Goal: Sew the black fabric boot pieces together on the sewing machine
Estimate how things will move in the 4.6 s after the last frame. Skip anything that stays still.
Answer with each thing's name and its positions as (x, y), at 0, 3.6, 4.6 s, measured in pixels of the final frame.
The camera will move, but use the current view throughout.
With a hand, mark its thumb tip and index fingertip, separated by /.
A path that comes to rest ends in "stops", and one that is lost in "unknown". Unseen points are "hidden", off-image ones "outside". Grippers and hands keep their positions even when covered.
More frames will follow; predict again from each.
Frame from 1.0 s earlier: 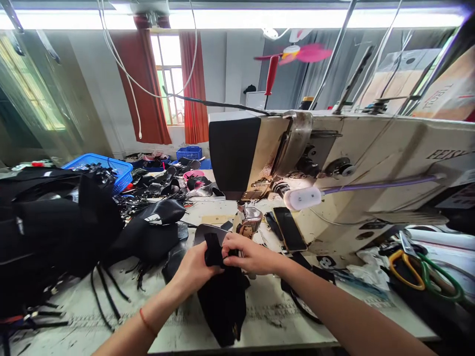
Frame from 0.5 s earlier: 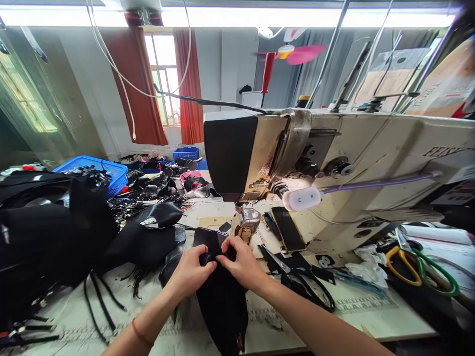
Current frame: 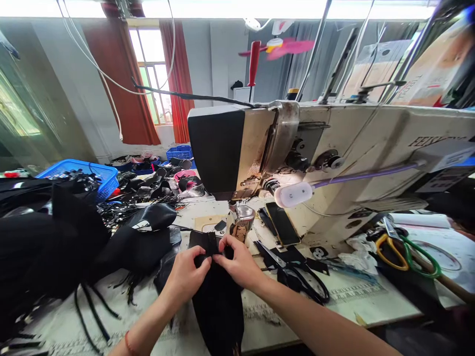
black boot piece with zipper: (217, 295) (248, 227) (241, 227)
left hand: (210, 257)/(210, 259) (240, 209)/(238, 212) (236, 210)/(236, 215)

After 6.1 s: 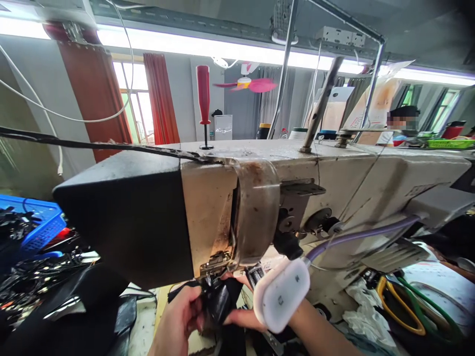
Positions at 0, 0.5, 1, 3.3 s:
black boot piece with zipper: (219, 302) (215, 310) (224, 308) (210, 297)
left hand: (200, 282)/(203, 297) (203, 278)/(199, 291) (207, 281)/(200, 291) (193, 258)/(190, 251)
right hand: (226, 313)/(223, 276) (227, 320)/(214, 289) (234, 313)/(221, 281) (243, 289)/(227, 283)

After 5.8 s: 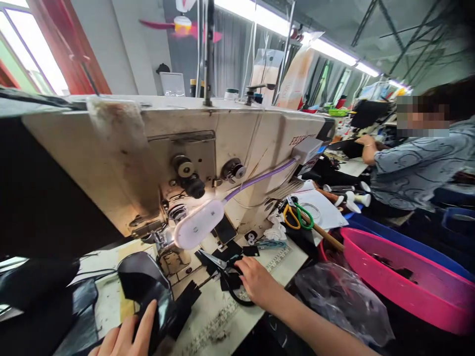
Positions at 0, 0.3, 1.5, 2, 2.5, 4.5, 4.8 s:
black boot piece with zipper: hidden (142, 302) (110, 314) hidden hidden hidden hidden
black boot piece with zipper: (80, 314) (80, 314) (80, 314) (80, 314) outside outside outside
black-handled scissors: (229, 272) (231, 272) (190, 314) (202, 299) (211, 287) (187, 315) (187, 315)
right hand: (246, 279)/(236, 271) (245, 284)/(236, 267) (195, 326)/(212, 317) unknown

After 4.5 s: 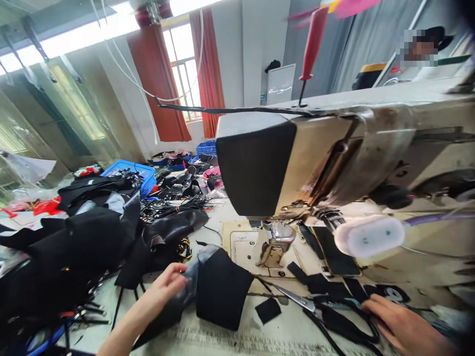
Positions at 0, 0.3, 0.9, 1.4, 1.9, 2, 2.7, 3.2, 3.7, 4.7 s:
black boot piece with zipper: (200, 292) (192, 277) (188, 331) (211, 327) (219, 339) (225, 339) outside outside outside (278, 346)
left hand: (185, 275)/(190, 271) (186, 284)/(196, 253) (187, 287)/(191, 297) (206, 307)/(216, 301) outside/(218, 354) outside/(219, 349) (238, 333)/(242, 335) outside/(237, 344) (240, 331)/(245, 342) (261, 299)/(254, 308)

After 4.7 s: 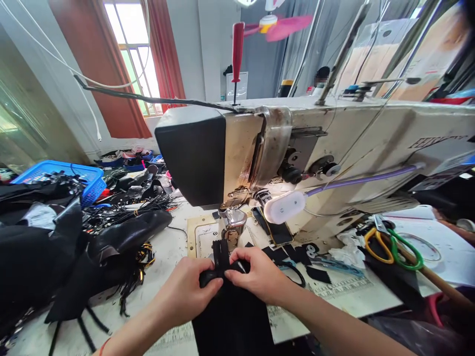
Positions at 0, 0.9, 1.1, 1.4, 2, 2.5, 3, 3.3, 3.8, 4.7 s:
black boot piece with zipper: (230, 311) (233, 273) (241, 254) (239, 246) (237, 273) (244, 280) (240, 280) stops
left hand: (220, 279)/(214, 289) (227, 252)/(217, 256) (232, 233)/(219, 235) (233, 225)/(222, 228) (234, 244)/(233, 255) (228, 251)/(226, 260) (224, 255)/(224, 252) (227, 248)/(224, 256) (225, 255)/(223, 264) (232, 251)/(224, 261)
right hand: (229, 274)/(231, 270) (269, 274)/(236, 269) (263, 242)/(238, 240) (266, 240)/(239, 238) (238, 252)/(235, 250) (243, 251)/(240, 247) (235, 245)/(232, 247) (235, 249)/(235, 247) (232, 251)/(232, 248) (234, 248)/(235, 243)

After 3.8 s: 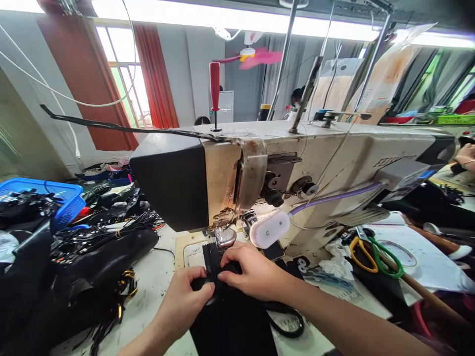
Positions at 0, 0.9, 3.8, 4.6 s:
black boot piece with zipper: (229, 316) (230, 313) (221, 259) (228, 259)
left hand: (213, 283)/(211, 292) (220, 278)/(213, 289) (217, 235)/(215, 247) (213, 237)/(214, 249)
right hand: (221, 276)/(221, 272) (222, 274)/(224, 266) (230, 261)/(220, 244) (227, 275)/(224, 252)

